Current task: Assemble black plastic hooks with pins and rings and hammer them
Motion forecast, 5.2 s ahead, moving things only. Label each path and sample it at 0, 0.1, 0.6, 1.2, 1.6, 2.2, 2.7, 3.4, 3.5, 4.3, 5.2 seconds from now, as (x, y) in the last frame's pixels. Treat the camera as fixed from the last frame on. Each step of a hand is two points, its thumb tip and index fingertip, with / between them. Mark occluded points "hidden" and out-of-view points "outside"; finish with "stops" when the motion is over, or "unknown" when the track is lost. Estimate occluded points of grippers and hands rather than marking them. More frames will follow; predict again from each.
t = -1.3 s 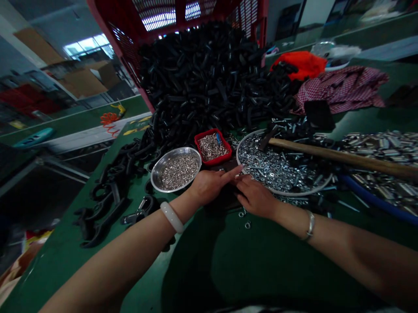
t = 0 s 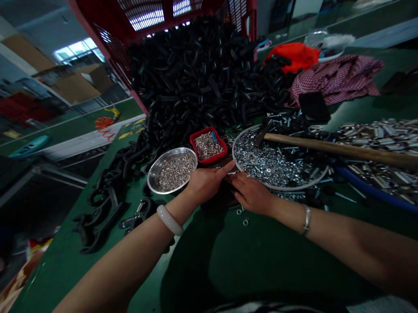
blue-handled pick tool: (214, 137) (214, 137) (214, 137) (214, 137) (218, 141) (225, 146) (233, 153) (217, 163) (217, 156) (224, 136) (235, 138)
black plastic hook assembly with spring: (223, 184) (223, 184) (223, 186) (220, 180) (219, 180) (216, 179) (218, 179) (216, 179) (216, 179) (223, 176) (224, 177)
left hand: (221, 177)/(232, 161) (222, 178)/(237, 163) (219, 183)/(232, 170) (209, 175)/(212, 173) (207, 179)/(208, 178) (209, 176)/(207, 176) (211, 177)/(208, 177) (211, 176)/(209, 177) (211, 176)/(209, 177) (220, 173)/(223, 172) (223, 176)/(234, 160)
right hand: (235, 192)/(226, 183) (235, 192)/(227, 185) (234, 192)/(228, 186) (232, 162)/(226, 156) unknown

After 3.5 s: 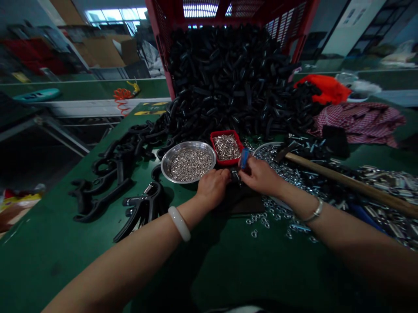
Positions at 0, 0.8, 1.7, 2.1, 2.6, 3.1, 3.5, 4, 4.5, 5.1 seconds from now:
wooden-handled hammer: (333, 174) (333, 174) (333, 174) (333, 174) (333, 174) (330, 174) (328, 176) (312, 204) (304, 203) (293, 202)
blue-handled pick tool: (244, 161) (251, 144) (260, 149) (260, 149) (251, 129) (225, 140) stops
black plastic hook assembly with spring: (234, 183) (242, 182) (246, 183) (246, 184) (244, 185) (243, 188) (243, 188) (242, 187) (234, 185) (235, 182)
left hand: (229, 179)/(226, 179) (240, 178)/(242, 178) (242, 182)/(260, 170) (240, 186)/(265, 183) (238, 188)/(264, 184) (240, 187)/(247, 181) (241, 200)/(248, 189) (239, 205)/(247, 189) (236, 202)/(241, 185) (236, 201)/(241, 184)
right hand: (241, 174)/(239, 169) (242, 153)/(244, 146) (252, 158)/(256, 152) (251, 158)/(256, 152) (245, 140)/(245, 134) (304, 166)/(305, 161) (345, 189)/(349, 189) (353, 252)/(347, 220) (357, 246)/(350, 216) (346, 241)/(331, 210)

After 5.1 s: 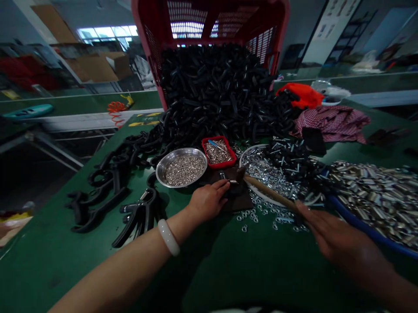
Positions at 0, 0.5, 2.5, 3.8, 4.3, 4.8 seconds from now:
wooden-handled hammer: (276, 197) (281, 186) hidden (303, 176) stops
black plastic hook assembly with spring: (223, 183) (222, 184) (136, 201) stops
small black plastic hook piece: hidden hidden hidden (235, 163) (245, 175) (246, 178)
left hand: (225, 200)/(229, 184) (222, 192)/(218, 174) (226, 190)/(221, 183) (232, 162)/(238, 166) (254, 177)/(246, 178) (252, 182)/(249, 182)
right hand: (316, 224)/(301, 198) (304, 216)/(301, 199) unknown

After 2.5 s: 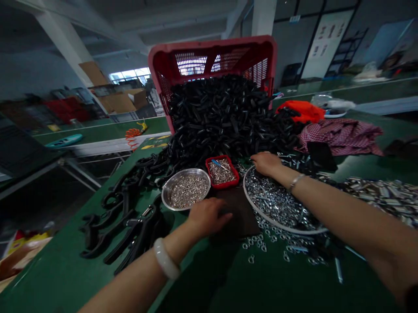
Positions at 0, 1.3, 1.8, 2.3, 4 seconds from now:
small black plastic hook piece: hidden (237, 185) (248, 197) (250, 199) hidden
left hand: (228, 214)/(223, 205) (233, 184)/(240, 187) (257, 200)/(250, 200) (256, 204)/(254, 203) unknown

